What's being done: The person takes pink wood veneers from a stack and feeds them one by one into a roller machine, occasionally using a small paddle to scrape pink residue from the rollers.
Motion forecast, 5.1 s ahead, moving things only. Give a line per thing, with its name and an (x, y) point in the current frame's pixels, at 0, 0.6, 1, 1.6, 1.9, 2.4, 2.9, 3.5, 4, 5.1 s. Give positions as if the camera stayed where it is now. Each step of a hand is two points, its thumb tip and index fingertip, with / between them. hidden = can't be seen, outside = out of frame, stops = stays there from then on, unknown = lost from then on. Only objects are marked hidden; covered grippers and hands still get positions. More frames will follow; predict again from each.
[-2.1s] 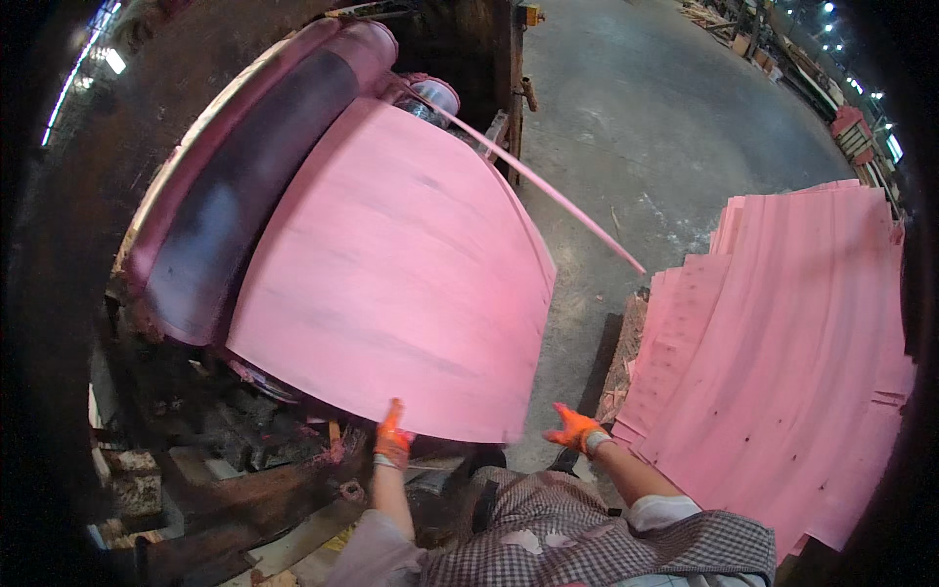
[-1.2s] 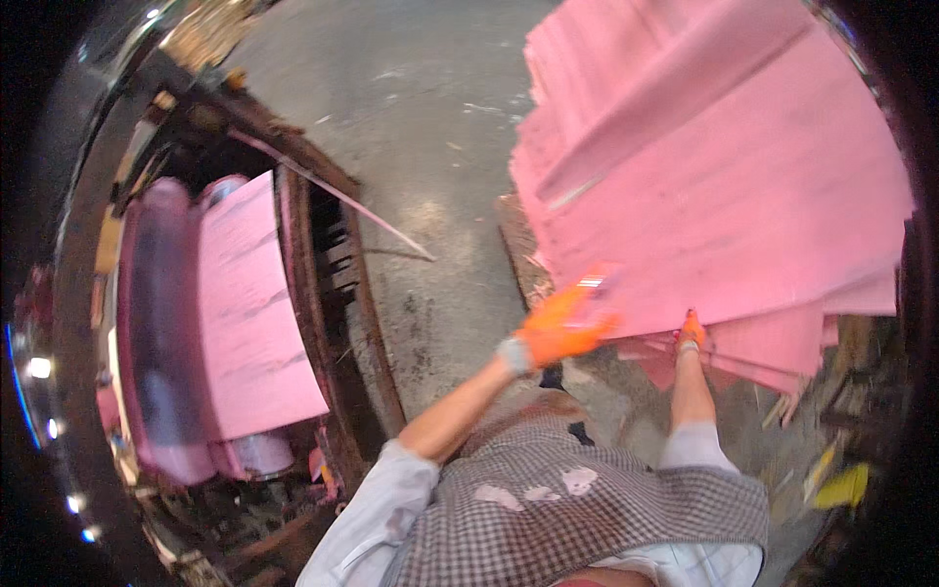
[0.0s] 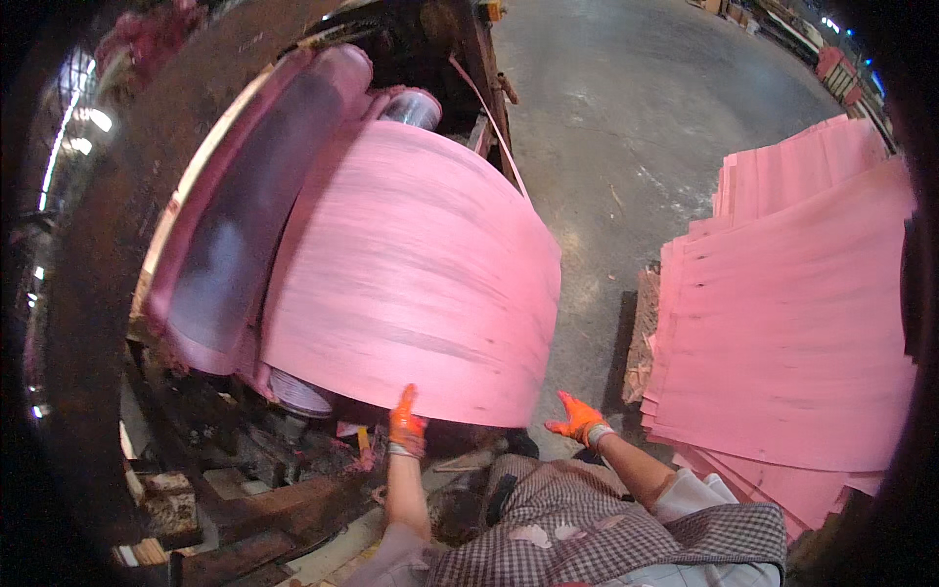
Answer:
pink veneer sheet: (414, 271) (834, 260) (837, 322) (813, 316) (813, 316) (813, 316) hidden hidden hidden hidden
pink veneer sheet: hidden (657, 311) (657, 311) (377, 288) (386, 272) (623, 156) (830, 370) (785, 339) (785, 339) hidden
pink veneer sheet: hidden hidden hidden hidden hidden hidden (699, 297) (439, 253) (398, 268) (853, 320)
left hand: (407, 393)/(413, 384) (821, 423)/(845, 381) (562, 363)/(544, 330) (360, 389)/(360, 386) (361, 373)/(380, 359) (650, 311)/(643, 294) (777, 421)/(787, 379) (399, 371)/(378, 369) (358, 367)/(367, 357) (636, 341)/(632, 312)
right hand: (548, 426)/(564, 392) (856, 357)/(869, 353) (766, 381)/(772, 378) (567, 394)/(571, 384) (556, 409)/(567, 393) (585, 356)/(590, 359) (693, 423)/(686, 429) (637, 395)/(641, 397) (557, 367)/(562, 357) (808, 369)/(815, 357)

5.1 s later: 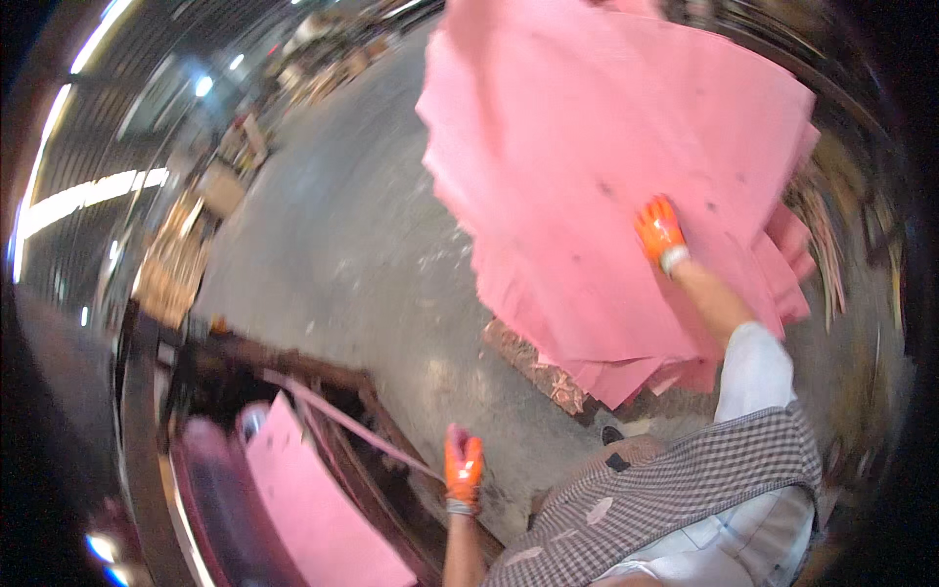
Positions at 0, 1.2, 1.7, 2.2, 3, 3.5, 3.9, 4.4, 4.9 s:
pink veneer sheet: (602, 176) (543, 280) (543, 280) hidden hidden hidden hidden hidden hidden
pink veneer sheet: (315, 514) (305, 563) (354, 321) (645, 250) (521, 314) (521, 314) (521, 314) hidden hidden
pink veneer sheet: hidden hidden (262, 533) (262, 533) (356, 497) (347, 495) (367, 291) (618, 191) (536, 190)
left hand: (476, 442)/(458, 426) (415, 585)/(422, 570) (498, 353)/(481, 328) (286, 464)/(270, 449) outside (415, 554)/(410, 544) (528, 325)/(494, 277) (488, 460)/(464, 446) outside
right hand: (648, 229)/(642, 212) (520, 498)/(519, 473) (523, 440)/(523, 423) (657, 378)/(659, 385) (512, 470)/(515, 456) (518, 505)/(509, 469) (618, 356)/(624, 360) (660, 213)/(657, 194) (574, 384)/(575, 375)

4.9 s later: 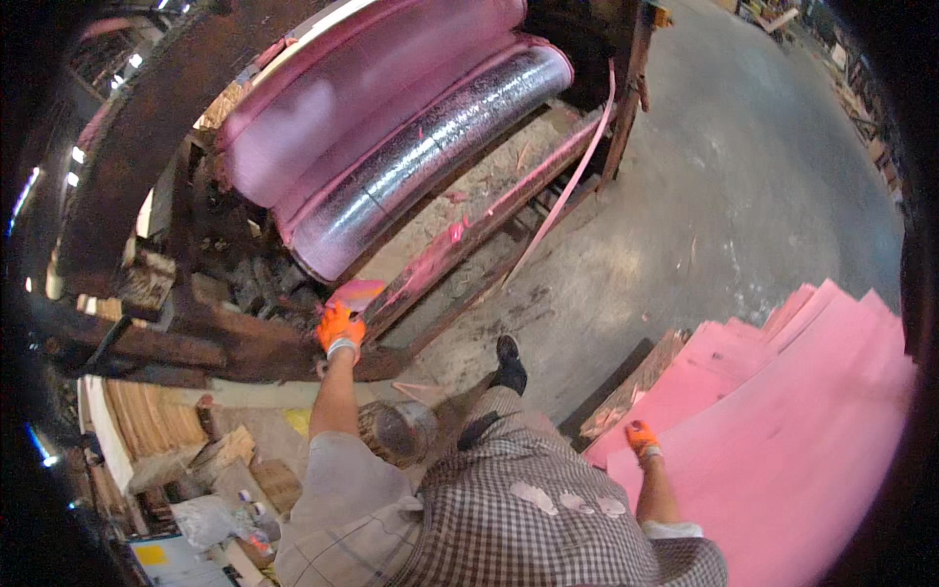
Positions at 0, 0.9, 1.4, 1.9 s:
small yellow paddle with pink residue: (354, 298) (369, 305) (441, 222) (535, 111)
left hand: (359, 323)/(338, 301) (358, 321)/(353, 325) (445, 241)/(454, 244) (443, 134)/(410, 128)
right hand: (626, 426)/(632, 423) (613, 324)/(621, 321) (578, 205)/(574, 221) (523, 154)/(523, 153)

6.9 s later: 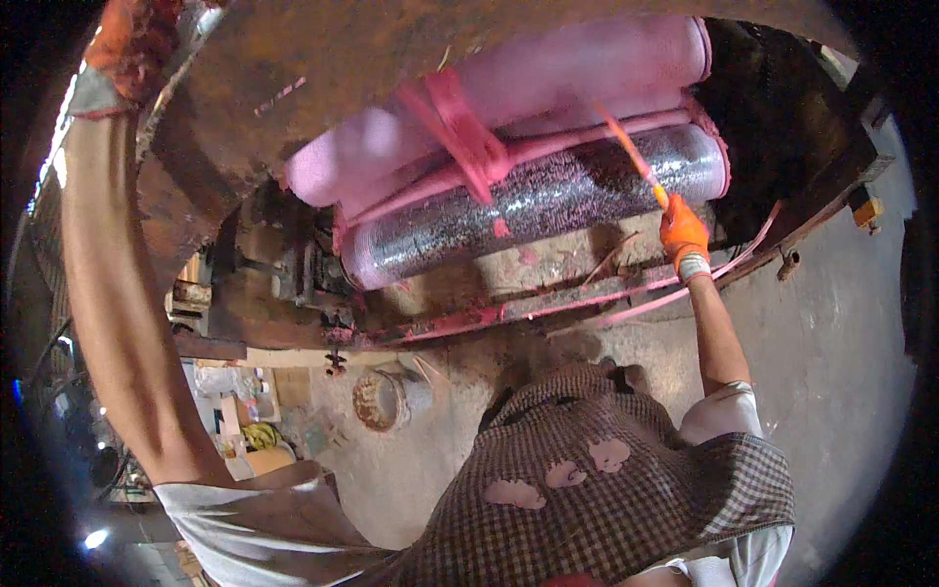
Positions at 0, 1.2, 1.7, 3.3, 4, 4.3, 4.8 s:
small yellow paddle with pink residue: (631, 151) (439, 220) (464, 216) (643, 198) (605, 167) (645, 173) (573, 261)
right hand: (669, 211)/(671, 206) (489, 251)/(486, 247) (484, 213)/(504, 195) (670, 260)/(674, 254) (656, 178)/(663, 180) (681, 222)/(686, 218) (610, 323)/(614, 318)

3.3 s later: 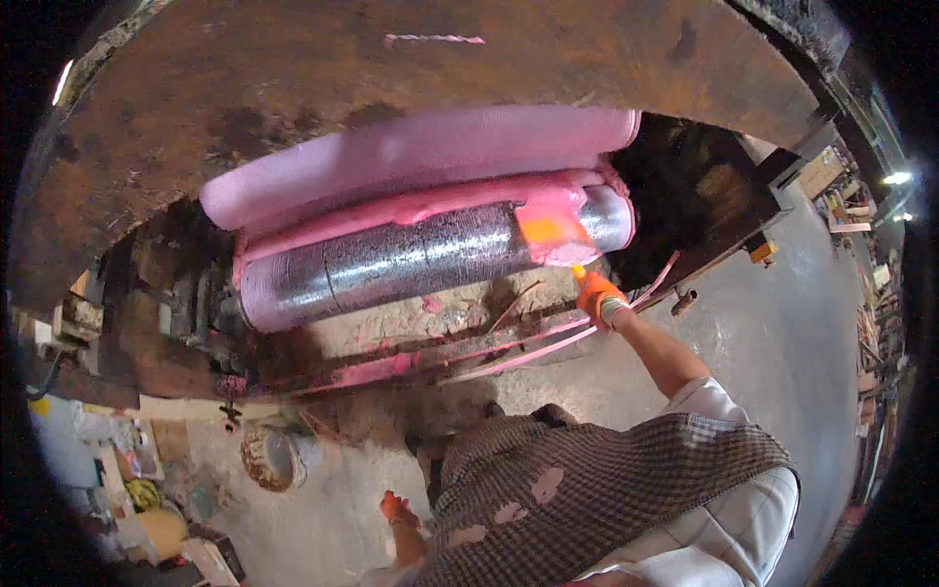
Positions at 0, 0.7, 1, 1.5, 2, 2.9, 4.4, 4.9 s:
small yellow paddle with pink residue: (555, 235) (517, 204) (553, 214) (477, 298) (345, 253) (425, 255) (286, 362) (279, 367)
left hand: (384, 491)/(387, 492) (354, 475)/(358, 477) (349, 500)/(350, 502) (343, 479)/(347, 481) (326, 532)/(331, 535) (351, 446)/(344, 427) (262, 350)/(271, 357) (347, 477)/(340, 478)
right hand: (581, 295)/(584, 289) (569, 217)/(573, 220) (586, 261)/(590, 257) (519, 361)/(523, 355) (355, 293)/(349, 312) (455, 306)/(462, 296) (421, 568)/(431, 568) outside

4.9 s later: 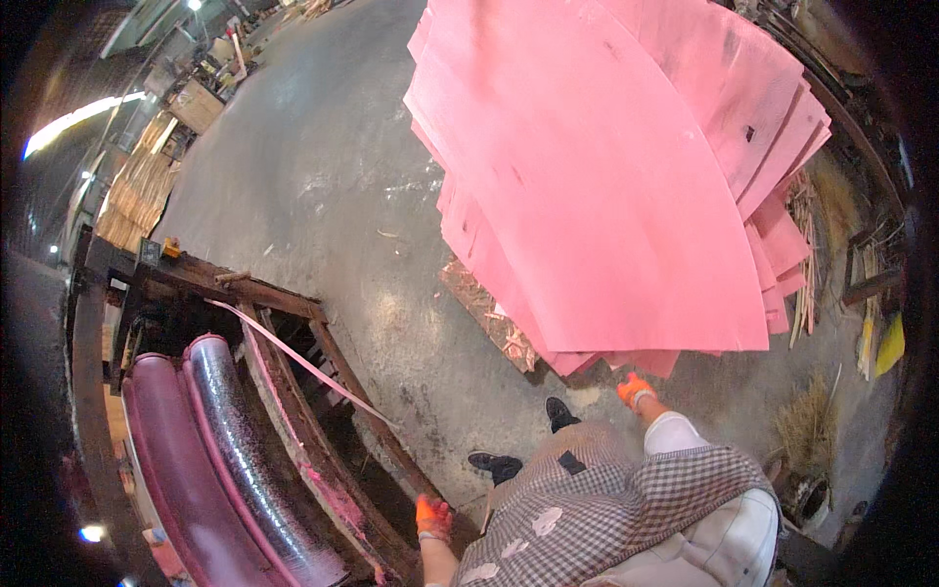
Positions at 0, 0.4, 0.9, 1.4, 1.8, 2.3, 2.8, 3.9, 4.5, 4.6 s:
pink veneer sheet: hidden (209, 483) (209, 483) (238, 484) (277, 455) (286, 411) (529, 169) (603, 166) stops
pink veneer sheet: hidden hidden hidden hidden hidden hidden (258, 484) (277, 471) (217, 312) (228, 260)
left hand: (419, 494)/(432, 498) (407, 461)/(410, 459) (374, 546)/(381, 539) (341, 549)/(348, 542) (315, 549)/(323, 540) (344, 455)/(339, 441) (588, 274)/(562, 217) (326, 546)/(331, 539) (359, 376)/(351, 355) (393, 292)/(385, 265)
right hand: (620, 387)/(626, 383) (574, 369)/(576, 369) (536, 380)/(547, 375) (493, 380)/(503, 371) (469, 427)/(478, 412) (422, 459)/(432, 421) (559, 321)/(556, 335) (440, 405)/(436, 401) (443, 409)/(444, 381) (467, 366)/(469, 344)

